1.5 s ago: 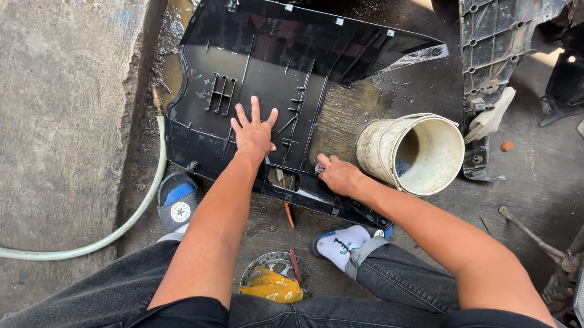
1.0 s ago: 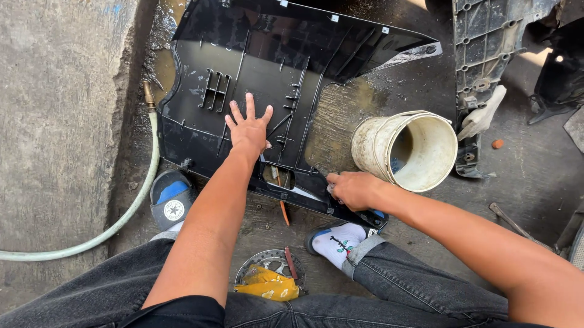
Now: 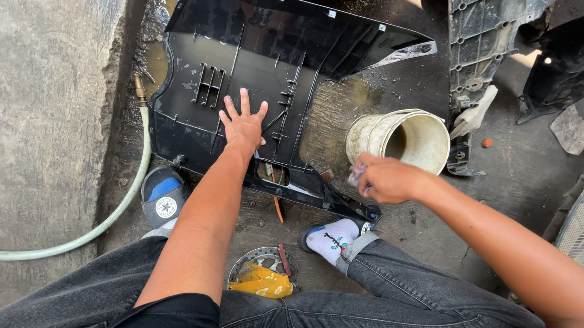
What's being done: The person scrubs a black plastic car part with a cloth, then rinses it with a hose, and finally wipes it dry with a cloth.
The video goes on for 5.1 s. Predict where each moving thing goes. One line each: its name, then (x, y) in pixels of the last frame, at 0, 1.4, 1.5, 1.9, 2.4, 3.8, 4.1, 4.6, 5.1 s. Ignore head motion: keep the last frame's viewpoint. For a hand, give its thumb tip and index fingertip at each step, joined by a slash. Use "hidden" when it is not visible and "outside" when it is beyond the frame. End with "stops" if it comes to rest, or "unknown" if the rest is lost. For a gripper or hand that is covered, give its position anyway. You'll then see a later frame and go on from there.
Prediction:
small purple cloth: (358, 174) (438, 142) (426, 142) (403, 140) stops
pale green hose with brass nozzle: (124, 205) (124, 205) (124, 205) (124, 205) outside (42, 293) (70, 303) outside outside
left hand: (261, 142)/(263, 104) (241, 89)/(244, 87) (191, 85)/(193, 77) (164, 145)/(151, 139) (142, 136)/(125, 130) (297, 179)/(289, 179) (292, 177)/(284, 178) (293, 182)/(288, 182) (298, 183)/(291, 183)
right hand: (366, 192)/(365, 194) (425, 144)/(413, 125) (416, 142)/(409, 124) (438, 102)/(438, 94) (394, 47)/(389, 13) (289, 74)/(281, 82) (279, 81)/(283, 92) (295, 74)/(286, 78) (302, 62)/(291, 60)

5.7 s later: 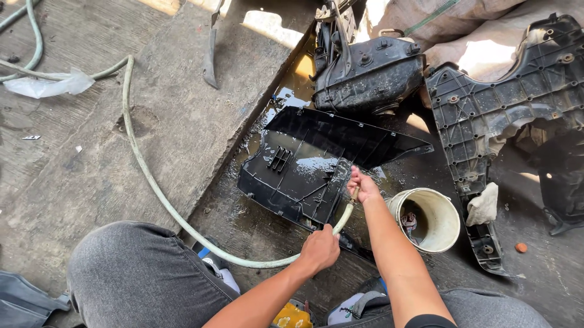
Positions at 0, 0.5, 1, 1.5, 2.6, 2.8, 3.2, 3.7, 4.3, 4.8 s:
pale green hose with brass nozzle: (187, 228) (198, 218) (214, 213) (215, 206) (209, 210) (210, 210) (203, 211) (202, 204) (213, 190) (201, 220)
left hand: (335, 236)/(328, 239) (335, 180)/(336, 186) (318, 147)/(324, 154) (327, 143)/(333, 154) (344, 177)/(353, 179) (366, 182)/(371, 184) (344, 171)/(349, 172) (328, 147)/(340, 154) (279, 150)/(279, 148) (252, 178)/(253, 179)
right hand: (358, 168)/(353, 166) (354, 172)/(357, 171) (338, 189)/(337, 188) (340, 185)/(339, 185) (360, 169)/(364, 183) (358, 152)/(352, 159) (347, 170)/(356, 170) (365, 176)/(368, 176) (348, 143)/(349, 144) (308, 171)/(309, 173)

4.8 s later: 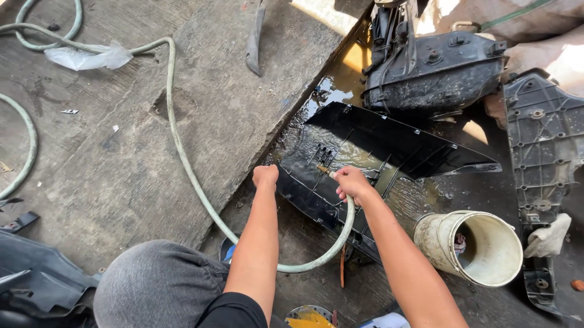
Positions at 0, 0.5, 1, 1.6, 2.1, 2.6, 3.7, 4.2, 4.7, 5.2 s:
black plastic body panel: (354, 159) (344, 175) (343, 168) (345, 173) (344, 169) (336, 115) (357, 80) (358, 81) (371, 87) (390, 96)
pale green hose with brass nozzle: (214, 216) (209, 219) (211, 210) (210, 211) (216, 234) (211, 233) (210, 212) (204, 216) (207, 191) (212, 201)
left hand: (271, 170)/(271, 170) (275, 182)/(268, 185) (270, 179)/(268, 179) (287, 186)/(251, 192) (301, 230)/(283, 211) (296, 198)/(283, 176) (298, 164)/(291, 147) (298, 168)/(293, 153) (298, 167)/(294, 152) (303, 171)/(300, 142)
right hand: (335, 175)/(336, 177) (322, 203)/(321, 205) (366, 230)/(365, 234) (376, 221)/(373, 224) (362, 231)/(357, 233) (347, 221)/(342, 216) (367, 206)/(363, 205) (388, 163)/(383, 160) (469, 191)/(467, 189) (455, 184)/(452, 178)

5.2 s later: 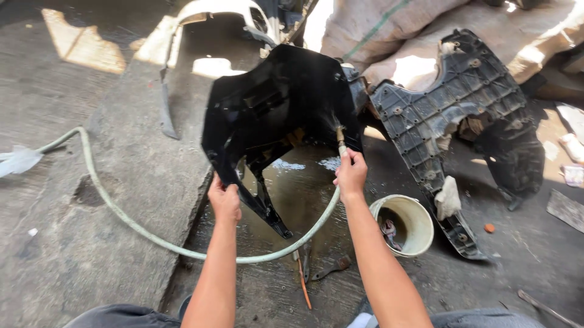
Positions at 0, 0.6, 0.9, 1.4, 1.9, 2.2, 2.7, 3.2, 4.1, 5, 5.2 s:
black plastic body panel: (278, 109) (308, 108) (306, 108) (306, 114) (306, 115) (314, 112) (327, 114) (345, 116) (351, 126) (311, 139) (305, 147)
pale green hose with brass nozzle: (160, 241) (155, 242) (155, 240) (151, 264) (148, 269) (142, 259) (150, 250) (153, 249) (112, 232) (173, 250) (169, 250)
left hand: (236, 189)/(224, 166) (244, 184)/(231, 159) (250, 180)/(237, 152) (252, 178)/(240, 150) (251, 176)/(239, 147) (255, 180)/(243, 149) (261, 189)/(250, 159) (271, 198)/(264, 168) (317, 88)/(369, 81) (285, 81)/(288, 76) (269, 80)/(278, 74)
right hand: (346, 154)/(345, 151) (299, 127)/(297, 120) (300, 138)/(298, 133) (273, 176)/(267, 169) (278, 210)/(276, 208) (307, 172)/(302, 172) (316, 142)/(317, 130) (327, 140)/(319, 126) (303, 171)/(299, 191) (361, 187)/(351, 176) (362, 193)/(382, 163)

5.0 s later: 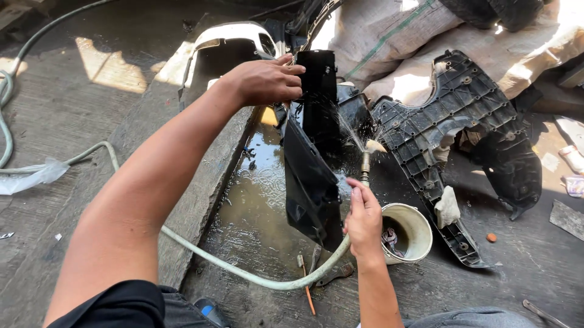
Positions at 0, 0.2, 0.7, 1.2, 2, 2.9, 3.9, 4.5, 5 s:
black plastic body panel: (312, 150) (306, 157) (283, 144) (300, 135) (307, 134) (305, 137) (292, 137) (290, 130) (290, 129)
pale green hose with brass nozzle: (187, 244) (184, 245) (185, 247) (208, 247) (141, 227) (146, 273) (206, 280) (209, 234) (193, 231)
left hand: (287, 99)/(290, 95) (273, 98)/(281, 93) (260, 105)/(265, 94) (312, 97)/(320, 88) (309, 92)/(312, 88) (304, 84)/(316, 85) (292, 102)/(300, 89) (290, 115)/(289, 85) (270, 122)/(268, 92)
right hand: (355, 190)/(346, 181) (356, 196)/(373, 169) (364, 196)/(374, 184) (340, 172)/(345, 153) (275, 174)/(274, 157) (273, 215)/(273, 202) (330, 201)/(334, 193) (322, 157)/(325, 138) (334, 160)/(339, 143)

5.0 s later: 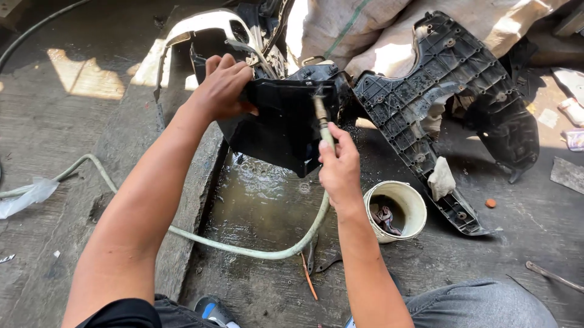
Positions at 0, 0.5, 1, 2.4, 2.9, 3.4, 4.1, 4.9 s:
black plastic body panel: (276, 118) (287, 123) (284, 119) (235, 120) (257, 119) (262, 117) (270, 123) (247, 134)
pale green hose with brass nozzle: (187, 235) (197, 233) (199, 240) (175, 258) (147, 252) (153, 254) (153, 243) (199, 224)
left hand: (254, 114)/(246, 82) (248, 115)/(234, 89) (246, 109)/(235, 82) (165, 105)/(159, 118) (190, 151)/(193, 161) (199, 147)/(206, 158) (192, 153)/(196, 163) (180, 156)/(170, 171)
right hand: (323, 145)/(327, 126) (352, 172)/(352, 160) (330, 180)/(330, 163) (319, 184)/(320, 168) (286, 205)/(284, 188) (279, 214)/(276, 198) (327, 187)/(328, 175) (373, 142)/(379, 130)

